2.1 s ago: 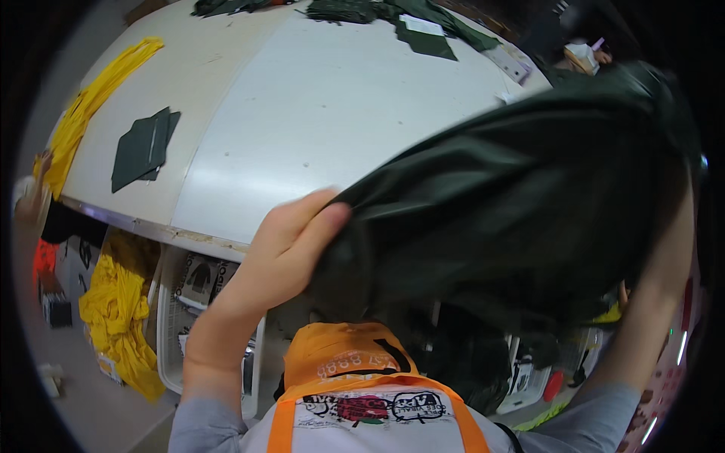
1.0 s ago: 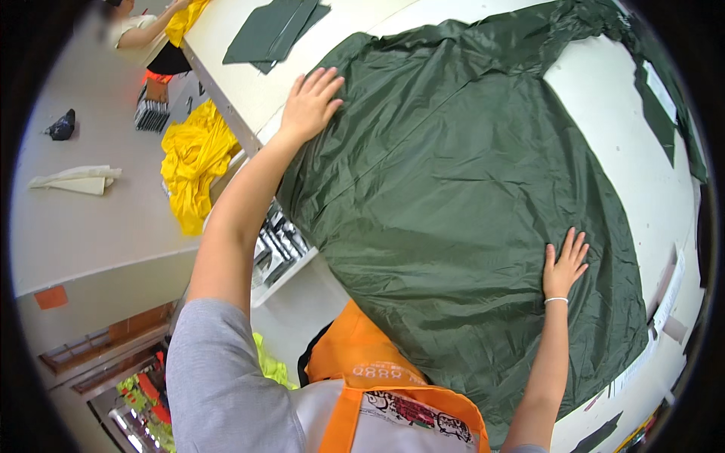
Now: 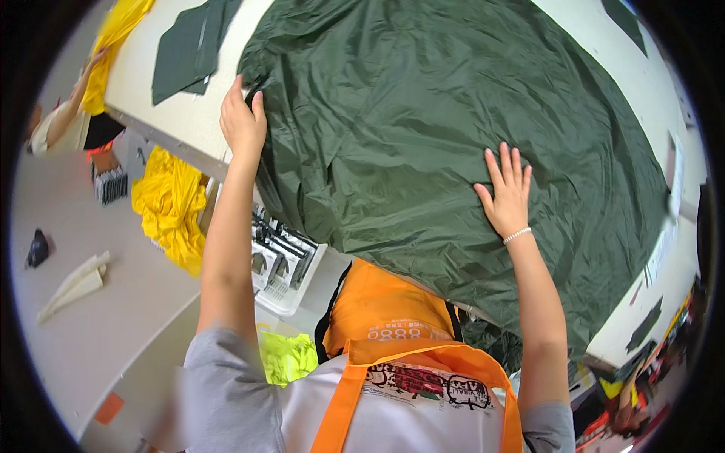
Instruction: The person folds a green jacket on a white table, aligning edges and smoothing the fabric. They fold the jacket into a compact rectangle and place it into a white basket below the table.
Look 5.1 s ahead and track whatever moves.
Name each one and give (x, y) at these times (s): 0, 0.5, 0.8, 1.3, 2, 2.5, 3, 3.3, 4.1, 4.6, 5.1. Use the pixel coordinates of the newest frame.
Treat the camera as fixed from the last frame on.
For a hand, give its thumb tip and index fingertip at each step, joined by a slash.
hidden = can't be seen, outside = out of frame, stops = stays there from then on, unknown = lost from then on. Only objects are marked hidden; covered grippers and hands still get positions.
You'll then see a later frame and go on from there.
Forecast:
dark green jacket: (442, 142) (485, 165) (497, 180) (491, 196) (470, 174) (481, 166) (508, 156) (506, 178) (475, 170) (454, 153) (430, 140)
left hand: (265, 92)/(244, 79) (235, 154)/(206, 151) (241, 188)/(250, 182) (220, 188)/(237, 185) (264, 218)/(256, 228) (198, 94)/(232, 107) (266, 133)/(250, 114) (228, 147)/(220, 122) (250, 157)/(244, 139) (242, 159)/(230, 145) (248, 150)/(231, 146)
right hand: (478, 184)/(489, 151) (575, 280)/(590, 272) (576, 349)/(572, 361) (593, 349)/(594, 353) (566, 339)/(561, 339) (636, 292)/(639, 289) (585, 274)/(598, 261) (599, 310)/(611, 312) (627, 266)/(636, 264) (504, 263)/(501, 263) (436, 251)/(440, 252)

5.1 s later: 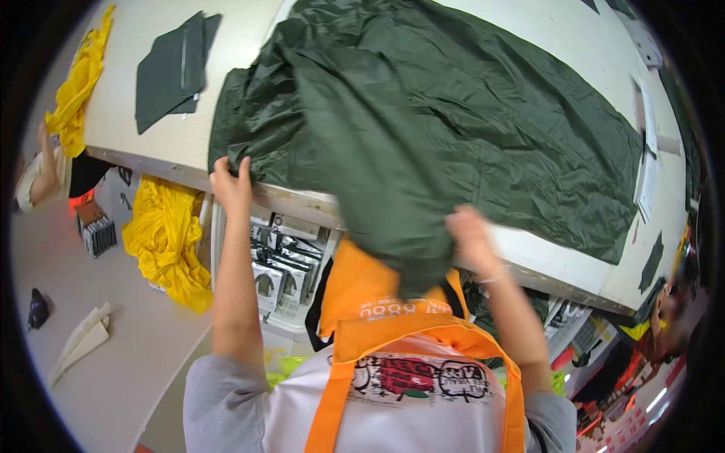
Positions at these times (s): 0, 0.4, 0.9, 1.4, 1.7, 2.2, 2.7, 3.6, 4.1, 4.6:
dark green jacket: (419, 125) (454, 124) (494, 132) (479, 121) (491, 112) (502, 113) (489, 174) (435, 170) (390, 152) (345, 137)
left hand: (247, 159)/(229, 159) (237, 166)/(225, 141) (408, 133)/(410, 99) (375, 159)/(371, 109) (341, 34)/(317, 20) outside (276, 165)/(267, 139) (310, 190)/(293, 172) (327, 210)/(312, 153) (323, 207)/(306, 154)
right hand: (449, 220)/(453, 222) (581, 167)/(597, 158) (585, 213)/(589, 213) (545, 209)/(556, 187) (597, 140)/(596, 126) (626, 149)/(622, 139) (588, 259)/(596, 229) (483, 179)/(504, 137) outside outside

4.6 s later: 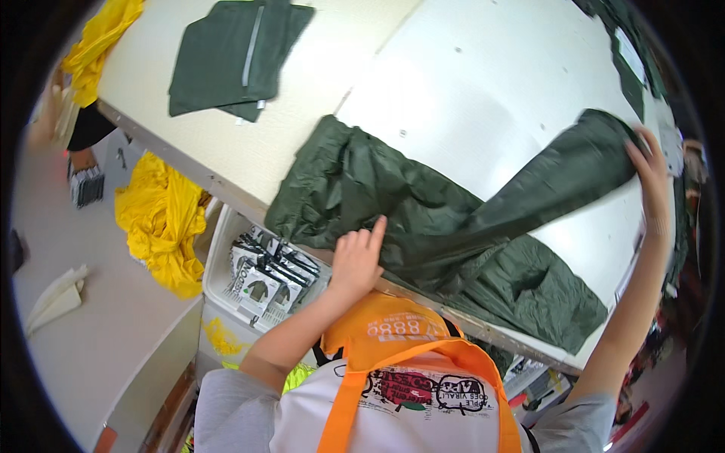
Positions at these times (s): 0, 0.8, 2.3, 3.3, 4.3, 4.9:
dark green jacket: (436, 232) (492, 279) (504, 277) (482, 260) (520, 278) (511, 263)
left hand: (378, 268)/(381, 218) (365, 250)/(373, 241) (460, 225)/(466, 185) (459, 224)/(459, 184) (524, 298)/(544, 271) (522, 291)/(540, 263)
right hand: (632, 143)/(633, 123) (602, 350)/(601, 340) (543, 287)/(556, 269) (547, 269)/(553, 272) (562, 339)/(561, 354) (566, 336)/(558, 329)

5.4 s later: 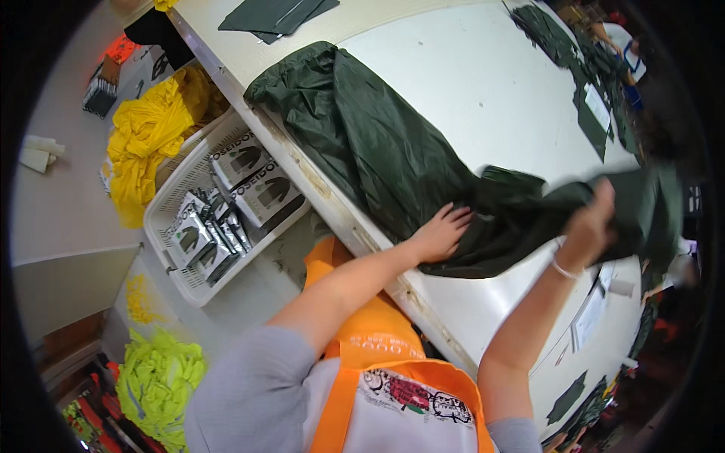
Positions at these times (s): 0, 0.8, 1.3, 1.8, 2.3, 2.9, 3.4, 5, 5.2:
dark green jacket: (453, 193) (370, 145) (382, 157) (366, 144) (364, 121) (364, 111) (374, 91) (386, 167) (390, 163)
left hand: (462, 246)/(475, 222) (447, 258)/(452, 239) (407, 276)/(406, 269) (296, 110)/(291, 117) (300, 103)/(298, 108) (303, 105)/(290, 96) (294, 101)/(305, 107) (357, 126)/(368, 103) (357, 124)/(369, 97)
right hand: (584, 203)/(594, 184) (495, 180)/(494, 200) (431, 222)/(439, 190) (420, 124)/(421, 108) (371, 68)/(378, 72) (381, 65)/(376, 49) (401, 45)/(412, 48) (384, 103)/(396, 88) (429, 120)/(437, 111)

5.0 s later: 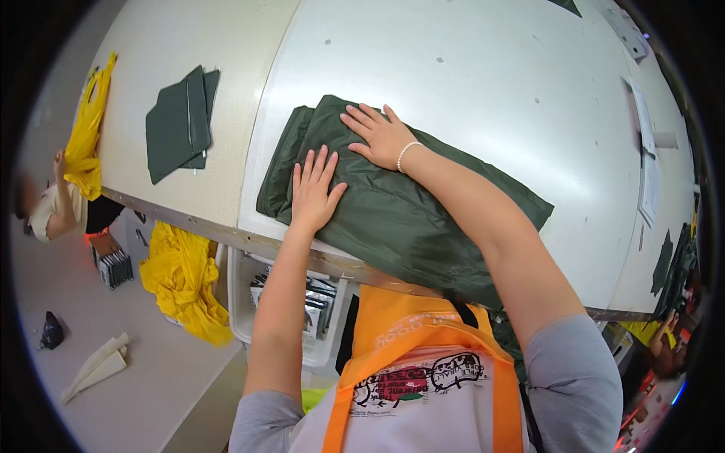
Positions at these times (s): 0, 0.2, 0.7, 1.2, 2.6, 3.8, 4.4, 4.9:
dark green jacket: (397, 204) (399, 205) (416, 200) (425, 228) (418, 206) (436, 214) (428, 248) (383, 147)
left hand: (343, 185)/(333, 154) (342, 184)/(330, 152) (449, 211)/(444, 173) (429, 217)/(457, 207) (356, 180)/(338, 166) (390, 228)/(348, 213) (404, 296)/(378, 284) (403, 214)/(387, 204)
right hand: (348, 145)/(345, 116) (404, 141)/(404, 120) (510, 253)/(537, 229) (419, 187)/(423, 160) (450, 131)/(446, 130) (484, 197)/(509, 167) (458, 269)/(494, 226) (366, 211)/(384, 160)

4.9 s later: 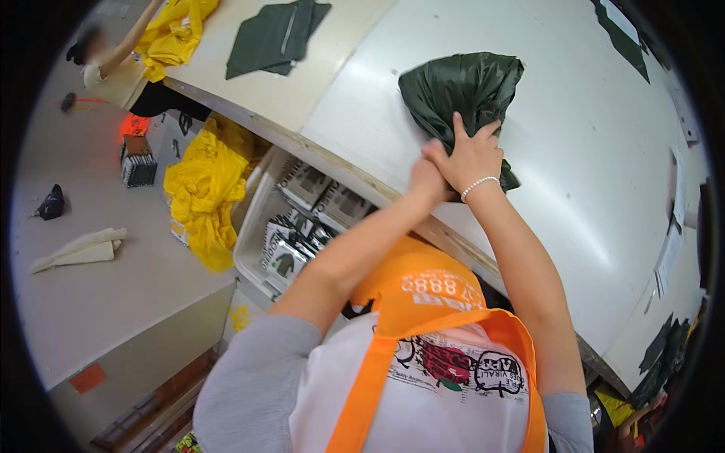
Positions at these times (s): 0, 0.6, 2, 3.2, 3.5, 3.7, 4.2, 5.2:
dark green jacket: (462, 104) (426, 107) (460, 227) (498, 254) (496, 248) (514, 229) (497, 180) (510, 181)
dark green storage pouch: (270, 37) (267, 35) (523, 165) (488, 162) (576, 206) (583, 189) (544, 145) (549, 137)
left hand: (459, 172)/(447, 160) (314, 46)/(293, 34) (487, 186)/(482, 186) (534, 214)/(531, 206) (508, 240)/(545, 229) (479, 201)/(499, 155) (489, 200)/(493, 191) (497, 190)/(502, 190)
right hand: (432, 150)/(461, 113) (436, 145)/(439, 120) (472, 280)/(481, 242) (486, 233)/(495, 222) (527, 211)/(537, 198) (547, 206)/(558, 195) (529, 176)/(534, 181) (492, 236)/(490, 228)

